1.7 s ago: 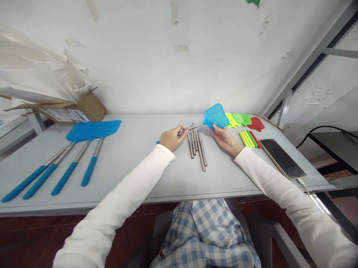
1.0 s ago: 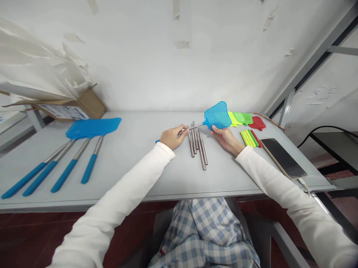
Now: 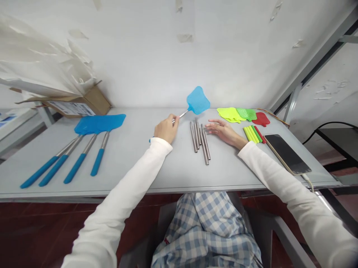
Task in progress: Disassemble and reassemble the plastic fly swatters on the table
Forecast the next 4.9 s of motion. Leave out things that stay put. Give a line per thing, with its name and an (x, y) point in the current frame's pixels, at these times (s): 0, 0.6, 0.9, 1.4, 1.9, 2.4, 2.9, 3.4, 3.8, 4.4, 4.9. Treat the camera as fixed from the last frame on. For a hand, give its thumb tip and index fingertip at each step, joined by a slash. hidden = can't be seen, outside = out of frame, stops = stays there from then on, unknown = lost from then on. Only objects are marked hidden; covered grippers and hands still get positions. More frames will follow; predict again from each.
blue fly swatter: (181, 116) (112, 132) (116, 132) (118, 136) stops
metal telescopic rod: (206, 142) (206, 142) (206, 142) (206, 142) (207, 138) (209, 121) (186, 117) (191, 119) (192, 117) stops
neon yellow handle grip: (248, 135) (248, 135) (248, 135) (240, 131) (232, 127) (225, 124) (221, 129) (217, 127) (221, 124) (216, 128) (213, 133)
left hand: (178, 119)/(176, 121) (124, 143)/(118, 136) (124, 146)/(121, 136) (184, 142)/(187, 142) (209, 135)/(208, 131) (209, 120)/(212, 116) (185, 118)/(182, 115) (191, 119)/(189, 116) (196, 118)/(191, 117) (205, 125)/(201, 123) (207, 125)/(204, 124)
right hand: (210, 124)/(210, 122) (211, 126)/(209, 123) (219, 124)/(215, 123) (236, 122)/(238, 122) (237, 125)/(235, 124) (227, 125)/(223, 122) (218, 128)/(220, 128) (211, 127)/(212, 127) (214, 124)/(215, 124) (208, 128)/(208, 127) (215, 121)/(211, 124)

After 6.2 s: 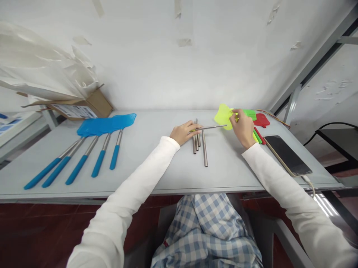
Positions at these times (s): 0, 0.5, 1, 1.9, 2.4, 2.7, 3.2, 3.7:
metal telescopic rod: (206, 128) (205, 125) (201, 122) stops
neon yellow swatter head: (224, 115) (229, 109) stops
left hand: (200, 132)/(202, 129) (197, 129)/(198, 127) (194, 127)/(194, 126) (195, 127)/(194, 129) (194, 127)/(193, 128) (194, 127)/(193, 127) (194, 127)/(194, 127) (194, 127)/(195, 125)
right hand: (232, 116)/(230, 114) (232, 117)/(238, 114) (228, 119)/(232, 116) (227, 119)/(231, 113) (227, 119)/(230, 115) (227, 119)/(230, 116) (227, 118)/(230, 113) (224, 122)/(229, 119)

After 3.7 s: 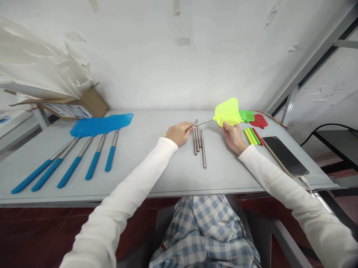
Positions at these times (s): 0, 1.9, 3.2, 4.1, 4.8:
metal telescopic rod: (197, 124) hidden (131, 141) stops
neon yellow handle grip: (248, 136) hidden hidden (233, 137) (229, 127)
neon yellow swatter head: (227, 112) hidden (135, 122) stops
neon yellow swatter head: hidden (230, 119) (217, 125) stops
right hand: (222, 122)/(227, 119) (237, 127)/(237, 126) (234, 125)/(234, 124) (232, 129)/(229, 127) (228, 128)/(226, 125)

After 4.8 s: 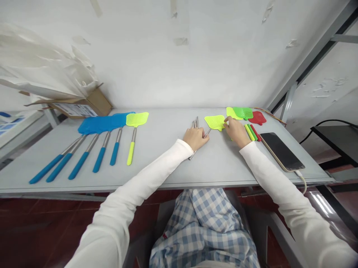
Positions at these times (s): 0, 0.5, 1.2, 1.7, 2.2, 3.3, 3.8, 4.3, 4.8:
metal telescopic rod: (200, 144) (189, 116) (191, 117) (199, 119) (192, 114) (197, 120) stops
neon yellow handle grip: (227, 124) (217, 122) (217, 124) (217, 125) (214, 127) (173, 116) (174, 122) stops
neon yellow swatter head: (215, 122) (215, 122) (215, 122) (215, 122) (215, 122) (226, 115) (228, 109) stops
left hand: (208, 136)/(204, 138) (181, 108)/(184, 115) (181, 112)/(183, 115) (200, 115)/(198, 119) (204, 118)/(203, 120) (190, 120)/(194, 118) (194, 123)/(196, 119) stops
right hand: (226, 125)/(225, 122) (216, 122)/(213, 119) (213, 125)/(210, 120) (212, 125)/(210, 120) (212, 123)/(209, 120) (235, 110)/(233, 115) (224, 118)/(229, 117) (221, 119)/(225, 114) (221, 119)/(225, 114)

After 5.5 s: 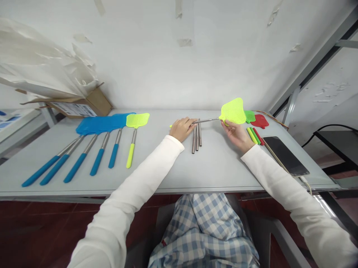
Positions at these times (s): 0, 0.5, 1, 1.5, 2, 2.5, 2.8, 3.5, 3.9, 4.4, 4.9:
metal telescopic rod: (201, 121) (201, 122) (201, 124) (200, 125) (199, 124) (183, 119) (166, 124) (143, 133) (142, 136) (141, 139) (141, 139)
metal telescopic rod: (194, 140) (194, 140) (194, 140) (194, 140) (194, 140) (194, 140) (194, 140) (194, 140) (194, 140) (198, 137) (207, 123)
neon yellow handle grip: (174, 127) (174, 129) (173, 130) (173, 131) (172, 133) (165, 137) (153, 141) hidden hidden (135, 158) (135, 158)
neon yellow handle grip: (252, 136) (252, 136) (252, 136) (252, 136) (252, 136) (252, 136) (252, 136) (252, 136) (252, 136) (252, 136) (238, 134)
neon yellow swatter head: (233, 112) (232, 112) (233, 113) (231, 114) (230, 112) (203, 100) (177, 108) (147, 121) stops
neon yellow swatter head: (234, 115) (234, 115) (234, 115) (234, 115) (234, 115) (234, 115) (234, 115) (234, 115) (234, 116) (221, 120) (220, 119)
green swatter head: (249, 116) (249, 116) (249, 116) (249, 116) (249, 116) (249, 116) (249, 116) (249, 116) (249, 117) (243, 118) (240, 119)
left hand: (196, 125)/(196, 121) (196, 126)/(196, 123) (198, 127)/(197, 126) (198, 128)/(198, 127) (198, 126)/(196, 127) (183, 120)/(181, 121) (166, 129)/(163, 122) (142, 140)/(141, 134) (161, 133)/(158, 131) (206, 138)/(201, 135) (207, 124)/(205, 130)
right hand: (225, 122)/(229, 116) (224, 122)/(227, 116) (221, 122)/(224, 120) (219, 124)/(221, 122) (218, 123)/(218, 122) (226, 119)/(224, 122) (228, 127)/(231, 121) (238, 127)/(243, 127) (232, 127)/(233, 122) (227, 127)/(226, 124) (237, 129)/(235, 128)

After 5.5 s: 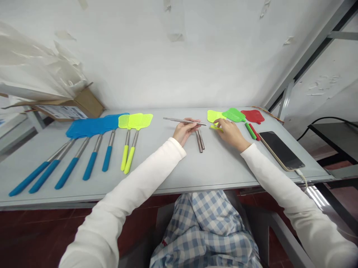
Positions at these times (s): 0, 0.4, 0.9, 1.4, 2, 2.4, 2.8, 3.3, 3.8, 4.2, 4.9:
metal telescopic rod: (185, 121) (185, 122) (184, 122) (184, 123) (187, 125) (188, 125) (182, 123) (182, 125) (185, 125) (187, 116) (193, 130)
neon yellow handle grip: (217, 128) (214, 126) (214, 125) (212, 127) (209, 130) (210, 129) (199, 128) (185, 140) (190, 138) (188, 138) (169, 133)
neon yellow swatter head: (215, 116) (215, 116) (215, 116) (215, 116) (215, 116) (215, 116) (216, 117) (215, 117) (217, 123) (217, 123) (224, 115)
left hand: (197, 124)/(193, 122) (196, 123)/(193, 122) (196, 123)/(193, 122) (197, 125)/(195, 123) (198, 121)/(207, 127) (197, 119)/(207, 125) (180, 111)/(194, 121) (183, 117)/(185, 123) (188, 123)/(188, 119) (192, 123)/(193, 111) (196, 129)/(194, 132)
right hand: (220, 129)/(214, 124) (216, 126)/(211, 123) (215, 125)/(210, 123) (213, 128)/(208, 125) (207, 130)/(208, 126) (209, 128)/(209, 123) (224, 120)/(224, 117) (220, 124)/(220, 122) (212, 131)/(223, 119) (213, 131)/(227, 114) (223, 118)/(226, 109)

